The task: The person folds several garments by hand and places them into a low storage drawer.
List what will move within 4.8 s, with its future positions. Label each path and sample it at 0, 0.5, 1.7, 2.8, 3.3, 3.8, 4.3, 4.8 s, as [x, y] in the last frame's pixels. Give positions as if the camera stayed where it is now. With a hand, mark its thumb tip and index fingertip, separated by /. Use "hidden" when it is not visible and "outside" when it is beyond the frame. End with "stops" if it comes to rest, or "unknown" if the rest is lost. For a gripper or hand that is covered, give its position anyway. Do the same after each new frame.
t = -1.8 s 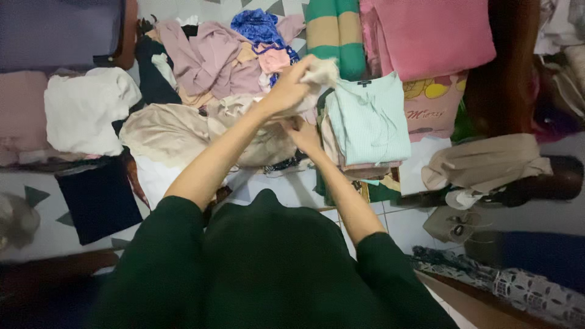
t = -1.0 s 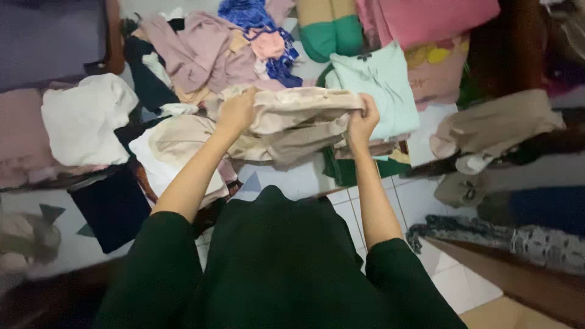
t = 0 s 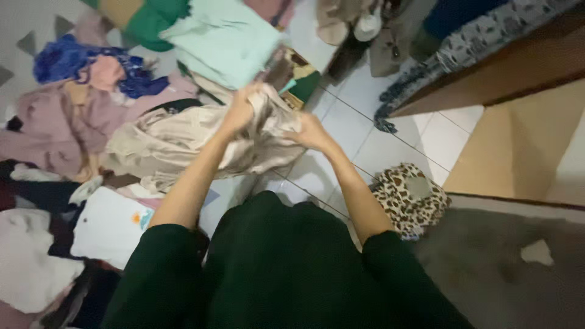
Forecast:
cream satin garment: [215, 137] [308, 145] [478, 251] [384, 185] [417, 188] [424, 189] [419, 188] [421, 196]
left hand: [263, 101]/[268, 89] [259, 42]/[268, 40] [525, 208]/[548, 210] [400, 41]/[402, 41] [470, 176]/[484, 181] [478, 181]/[480, 182] [479, 173]/[476, 177] [466, 169]/[471, 166]
right hand: [283, 134]/[284, 118] [403, 168]/[404, 166] [524, 286]/[528, 280] [491, 325]/[495, 327] [463, 191]/[457, 187] [461, 189]/[461, 182] [452, 185]/[462, 184] [451, 195]/[447, 195]

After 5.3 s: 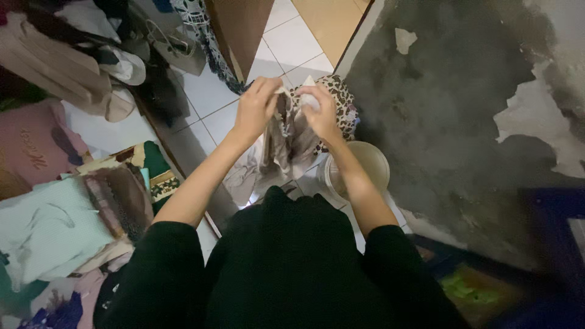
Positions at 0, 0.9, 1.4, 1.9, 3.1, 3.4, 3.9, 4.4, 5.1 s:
cream satin garment: [282, 142] [276, 140] [238, 128] [209, 124] [204, 104] [241, 117] [254, 109] [225, 84] [251, 94]
left hand: [275, 95]/[279, 82] [278, 98]/[282, 95] [186, 53]/[198, 50] [86, 58]/[101, 52] [47, 57]/[41, 47] [161, 93]/[159, 82] [238, 38]/[233, 26] [156, 6]/[158, 5] [180, 43]/[191, 44]
right hand: [304, 106]/[298, 95] [294, 102]/[293, 96] [262, 147]/[260, 140] [309, 125]/[306, 124] [335, 55]/[327, 44] [360, 54]/[359, 43] [254, 41]/[256, 24] [278, 75]/[277, 65] [299, 39]/[294, 26]

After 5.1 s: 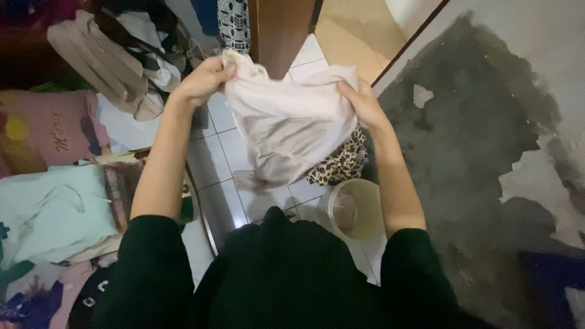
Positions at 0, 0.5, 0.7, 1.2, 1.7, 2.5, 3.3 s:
cream satin garment: [288, 119] [302, 116] [317, 110] [301, 124] [309, 152] [302, 117] [287, 65]
left hand: [238, 66]/[245, 68] [260, 25]/[268, 6] [275, 29]/[286, 15] [323, 15]/outside [268, 105]/[265, 109] [268, 60]/[274, 68] [257, 15]/[264, 12]
right hand: [341, 81]/[337, 69] [344, 122]/[338, 96] [363, 123]/[361, 99] [300, 159]/[295, 140] [300, 145]/[295, 131] [326, 116]/[323, 112] [333, 58]/[333, 49]

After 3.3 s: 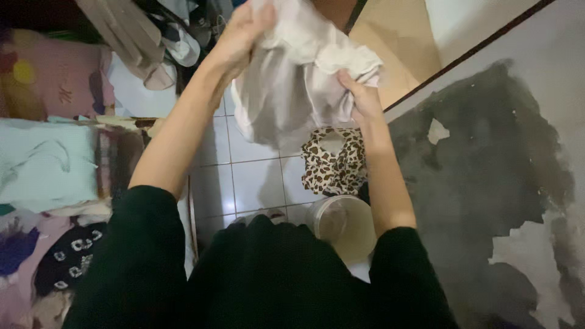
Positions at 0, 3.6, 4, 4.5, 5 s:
cream satin garment: [297, 73] outside outside outside outside
left hand: [273, 15]/[282, 13] outside [63, 326]/[52, 325] outside [58, 266]/[27, 271]
right hand: [349, 75]/[352, 65] outside [43, 221]/[30, 235] outside [53, 238]/[21, 250]

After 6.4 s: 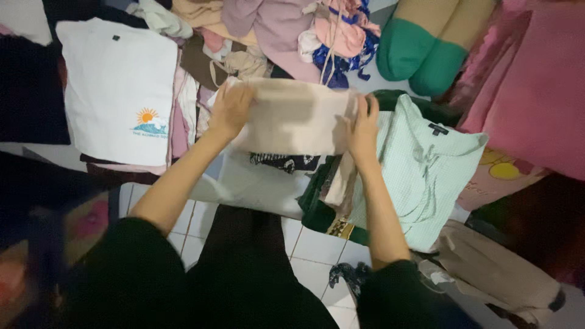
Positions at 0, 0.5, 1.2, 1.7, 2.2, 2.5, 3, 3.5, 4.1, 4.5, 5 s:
cream satin garment: [292, 117] [287, 118] [343, 109] [472, 187] [420, 179] [420, 170] [411, 183] [427, 190] stops
peach garment: [203, 16] [203, 16] [203, 16] [203, 16] [203, 16] [203, 16] [203, 16] [203, 16] [203, 16] [192, 3] outside
left hand: [251, 110]/[256, 95] [284, 162]/[288, 128] [287, 111]/[307, 100] [464, 145]/[495, 155] [410, 151]/[422, 131] [418, 191]/[434, 173] [369, 171]/[355, 161] [345, 160]/[340, 139] [255, 97]/[248, 73] [194, 68]/[188, 46] [212, 69]/[213, 60]
right hand: [344, 123]/[357, 109] [320, 145]/[315, 146] [364, 134]/[365, 127] [419, 230]/[425, 221] [396, 230]/[415, 235] [420, 201]/[437, 196] [414, 208]/[428, 202] [409, 186]/[430, 178] [274, 116]/[275, 101] [211, 47]/[206, 29] [218, 30]/[222, 29]

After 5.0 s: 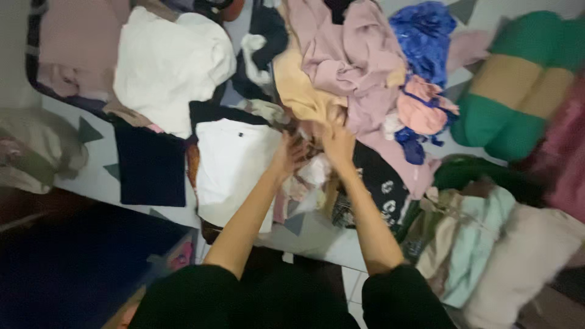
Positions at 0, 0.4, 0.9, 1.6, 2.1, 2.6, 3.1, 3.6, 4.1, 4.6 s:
peach garment: [306, 96] [367, 205] [484, 304] outside outside outside outside outside outside outside
left hand: [305, 148]/[303, 139] [364, 211]/[367, 198] [391, 299]/[383, 262] [384, 276]/[388, 258] [264, 188]/[302, 174] [359, 285]/[364, 265] [362, 307]/[387, 286] [392, 261]/[409, 260] [438, 291]/[454, 294] [343, 208]/[338, 192]
right hand: [321, 128]/[322, 125] [365, 244]/[360, 245] [480, 278]/[465, 252] [410, 278]/[414, 285] [405, 306]/[422, 301] [378, 287]/[376, 277] [434, 274]/[447, 263] [417, 324]/[426, 322] [390, 246]/[388, 236] [469, 300]/[455, 297]

